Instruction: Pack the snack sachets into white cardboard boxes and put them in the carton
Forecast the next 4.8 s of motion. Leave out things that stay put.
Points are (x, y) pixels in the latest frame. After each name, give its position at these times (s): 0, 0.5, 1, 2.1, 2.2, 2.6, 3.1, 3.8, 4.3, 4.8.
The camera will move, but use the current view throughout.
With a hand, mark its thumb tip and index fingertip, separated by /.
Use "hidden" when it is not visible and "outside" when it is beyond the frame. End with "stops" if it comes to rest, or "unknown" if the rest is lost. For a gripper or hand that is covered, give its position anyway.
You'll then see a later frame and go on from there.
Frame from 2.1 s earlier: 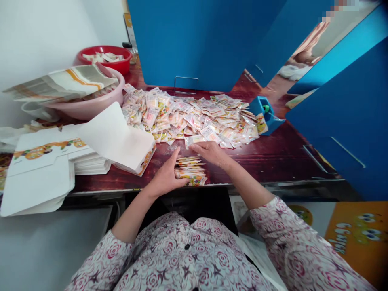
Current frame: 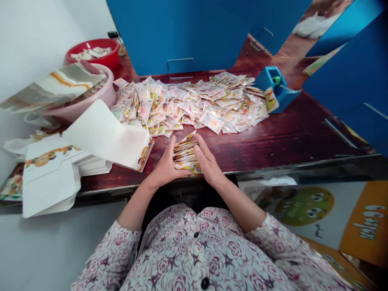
right hand: (195, 146)/(194, 134) (187, 127)/(184, 116) (181, 134)/(177, 139) (204, 165)/(204, 166) (204, 167)/(204, 167) (205, 170)/(203, 171) (205, 168)/(198, 163) (203, 163)/(200, 162) (205, 166)/(200, 165) (204, 167)/(200, 164)

